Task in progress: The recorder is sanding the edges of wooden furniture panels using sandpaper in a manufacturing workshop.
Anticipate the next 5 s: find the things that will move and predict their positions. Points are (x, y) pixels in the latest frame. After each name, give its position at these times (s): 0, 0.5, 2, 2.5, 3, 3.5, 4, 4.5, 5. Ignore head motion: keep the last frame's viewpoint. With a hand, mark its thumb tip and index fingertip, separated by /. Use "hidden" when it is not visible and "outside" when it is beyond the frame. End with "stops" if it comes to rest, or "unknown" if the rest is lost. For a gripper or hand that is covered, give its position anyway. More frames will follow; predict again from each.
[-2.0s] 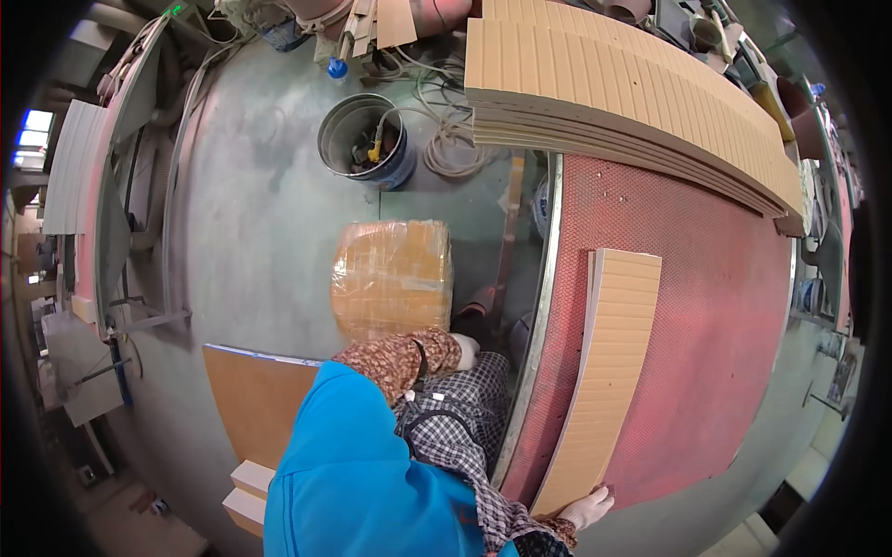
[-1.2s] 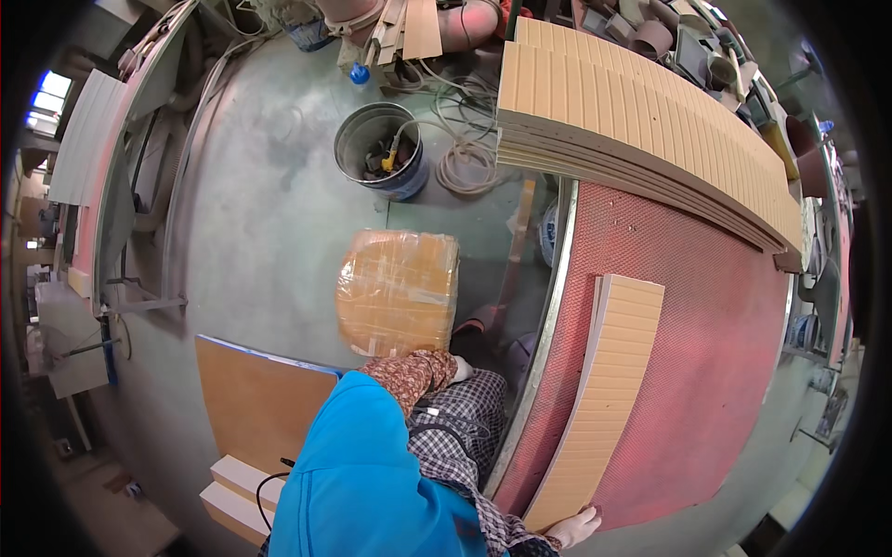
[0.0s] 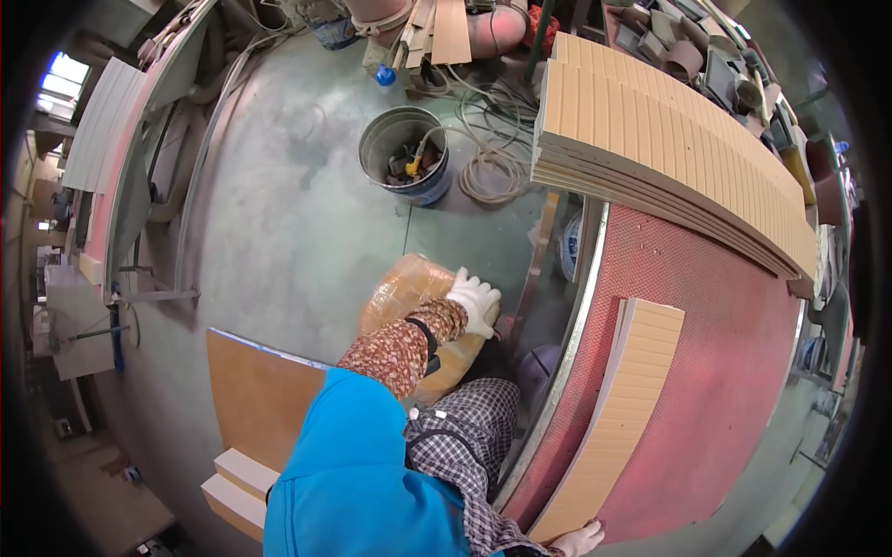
tape-wrapped tan stool: (421, 315) (400, 328) hidden hidden hidden hidden hidden hidden hidden
small stack of grooved wooden panels: (617, 425) (617, 425) (583, 549) (572, 518) (547, 502) (546, 543) (553, 541) (551, 537) (540, 528)
small reddish-brown sandpaper piece: (601, 524) (597, 524) (559, 532) (523, 556) outside outside outside outside outside
left hand: (490, 331)/(490, 295) (463, 308)/(452, 272) (529, 457)/(593, 468) (561, 409)/(623, 435) (563, 392)/(628, 427) (565, 406)/(626, 434) (565, 408)/(630, 432) (569, 402)/(631, 427) (574, 365)/(642, 399)
right hand: (600, 521)/(599, 527) (596, 524)/(593, 528) (558, 531)/(547, 536) (580, 508)/(572, 508) outside outside outside outside outside/(505, 554)

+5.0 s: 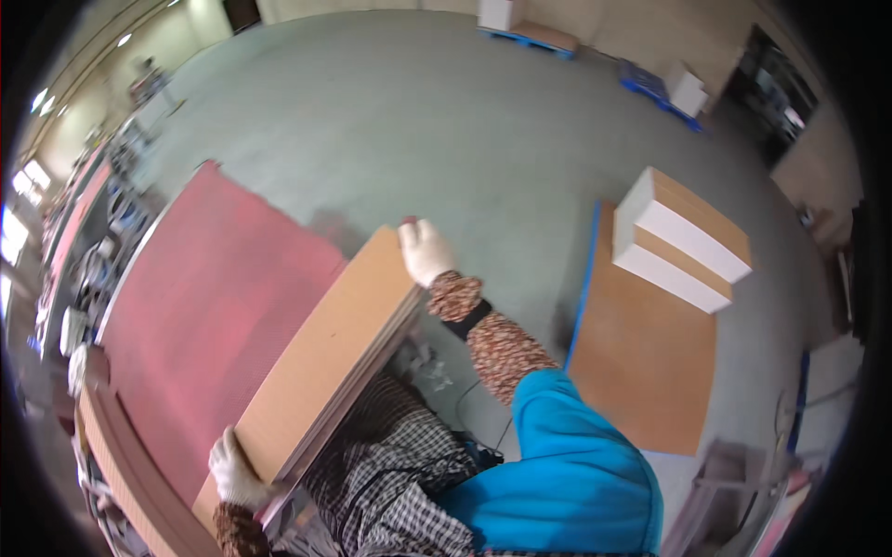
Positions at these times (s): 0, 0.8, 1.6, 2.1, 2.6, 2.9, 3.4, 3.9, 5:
small stack of grooved wooden panels: (318, 362) (331, 346) (338, 390) (330, 393) (310, 410) (310, 412) (317, 412) (334, 395) (349, 403)
left hand: (284, 481)/(228, 429) (281, 480)/(226, 427) (305, 472)/(253, 422) (299, 473)/(246, 425) (291, 480)/(240, 436) (291, 483)/(238, 438) (293, 480)/(241, 434) (261, 529)/(245, 528) outside
right hand: (408, 220)/(414, 232) (409, 228)/(415, 238) (471, 194)/(472, 201) (464, 195)/(465, 200) (455, 206)/(453, 214) (452, 209)/(452, 215) (456, 206)/(456, 210) (444, 219)/(445, 226) (456, 218)/(457, 221)

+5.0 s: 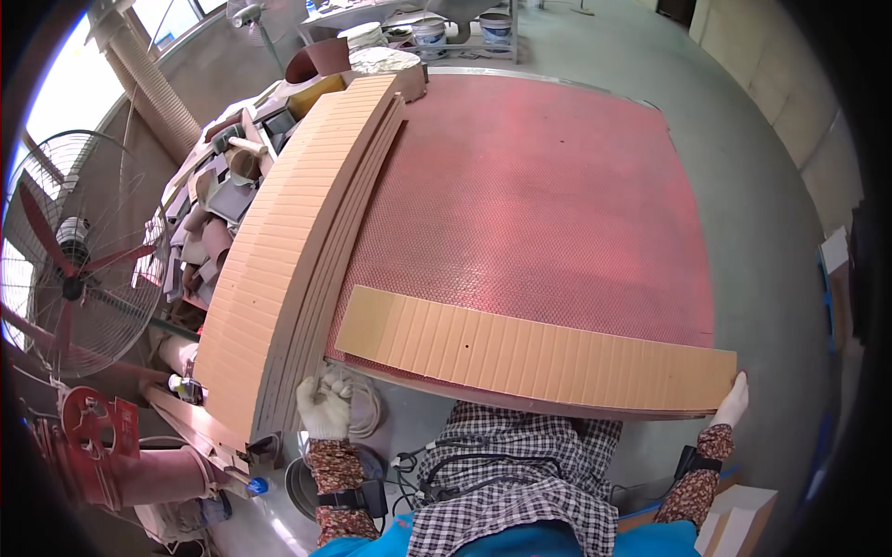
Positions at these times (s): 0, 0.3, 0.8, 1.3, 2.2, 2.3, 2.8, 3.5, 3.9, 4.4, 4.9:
small stack of grooved wooden panels: (541, 361) (543, 363) (589, 362) (614, 363) stops
small reddish-brown sandpaper piece: hidden hidden (743, 368) (735, 363) (744, 368) (731, 383) (726, 392) (726, 390) (727, 397) (725, 383) (724, 383)
left hand: (306, 378)/(320, 368) (293, 371)/(310, 371) (540, 409)/(560, 335) (579, 397)/(610, 313) (579, 400)/(602, 319) (591, 403)/(612, 322) (617, 404)/(636, 330) (616, 402)/(637, 327) (631, 401)/(651, 328) stops
right hand: (744, 375)/(735, 373) (746, 376)/(738, 376) (744, 366)/(730, 370) (739, 362)/(722, 366) (748, 372)/(739, 381) (732, 388)/(729, 395) (726, 400)/(731, 403) (726, 396)/(730, 400) (728, 403)/(730, 408) (726, 386)/(728, 394) (726, 384)/(726, 393)

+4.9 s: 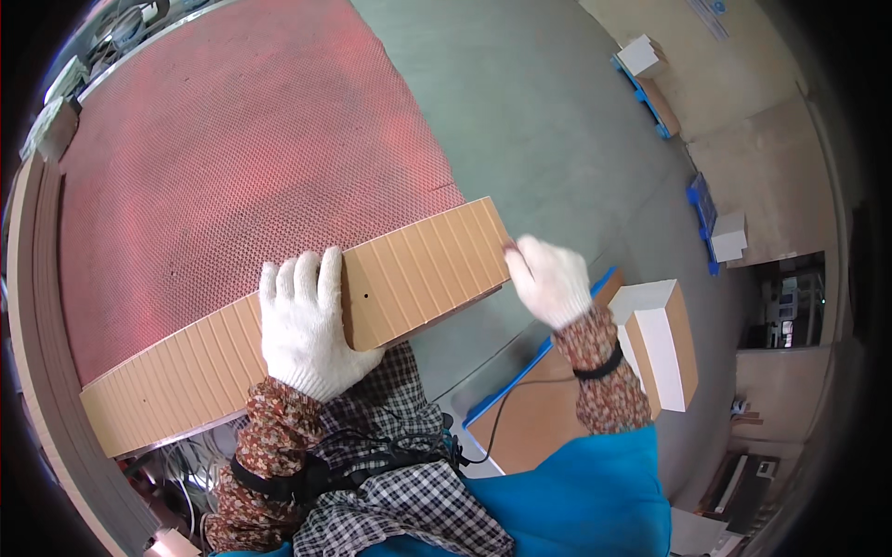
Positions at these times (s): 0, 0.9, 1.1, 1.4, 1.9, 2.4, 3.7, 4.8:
small reddish-brown sandpaper piece: (510, 246) (498, 206) (487, 187) (520, 295) (514, 280) (474, 186) (521, 284) (488, 244)
right hand: (512, 248)/(522, 256) (498, 210)/(509, 217) (492, 193)/(502, 201) (524, 294)/(535, 299) (515, 284)/(524, 289) (481, 193)/(489, 200) (519, 294)/(531, 303) (490, 247)/(500, 254)

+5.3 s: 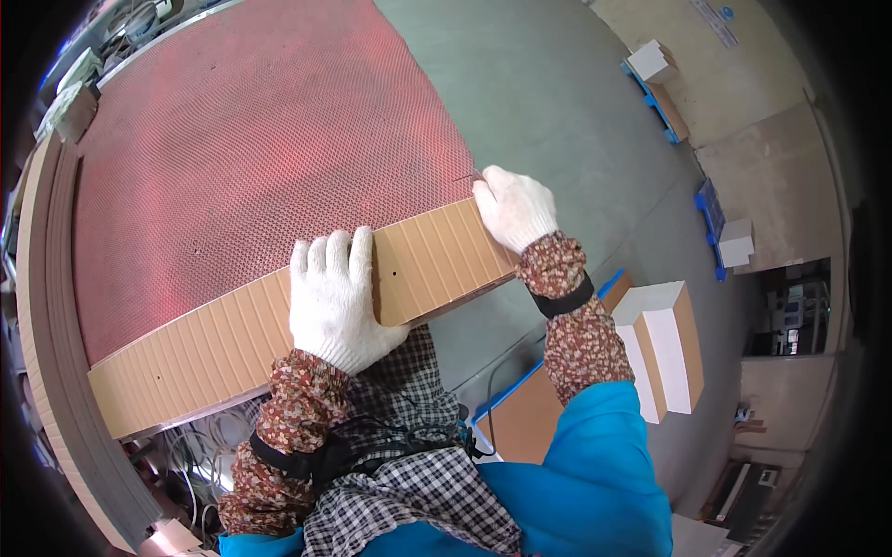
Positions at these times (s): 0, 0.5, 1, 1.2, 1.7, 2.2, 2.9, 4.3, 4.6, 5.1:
small reddish-brown sandpaper piece: (479, 175) (513, 296) (507, 273) (488, 229) (495, 241) (469, 182) (509, 285) (489, 257) (473, 219) (489, 262)
right hand: (482, 182)/(494, 193) (518, 296)/(524, 299) (508, 277)/(518, 286) (491, 234)/(503, 242) (495, 243)/(505, 250) (472, 187)/(483, 194) (507, 295)/(517, 305) (489, 257)/(499, 262) (476, 225)/(485, 230) (488, 266)/(501, 273)

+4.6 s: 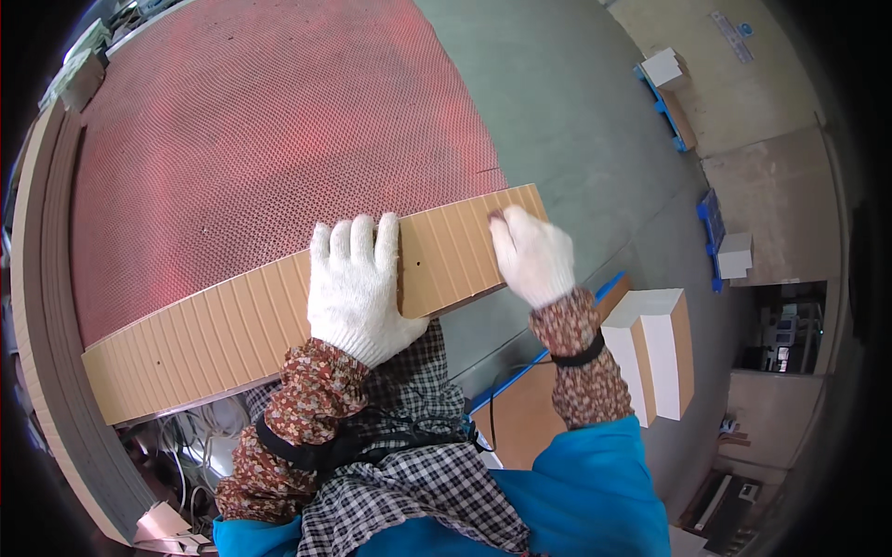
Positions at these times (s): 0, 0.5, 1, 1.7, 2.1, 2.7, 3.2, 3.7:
small stack of grooved wooden panels: (350, 283) (349, 284) (351, 284) (351, 283) (353, 283) (350, 284) (351, 283) (397, 263)
small reddish-brown sandpaper piece: (496, 214) (509, 258) (506, 284) (477, 200) (494, 241) (503, 278) (506, 308) (520, 277)
right hand: (499, 220)/(506, 226) (508, 262)/(519, 270) (504, 290)/(515, 296) (480, 205)/(493, 216) (494, 245)/(504, 254) (503, 285)/(512, 292) (505, 315)/(513, 320) (522, 287)/(529, 294)

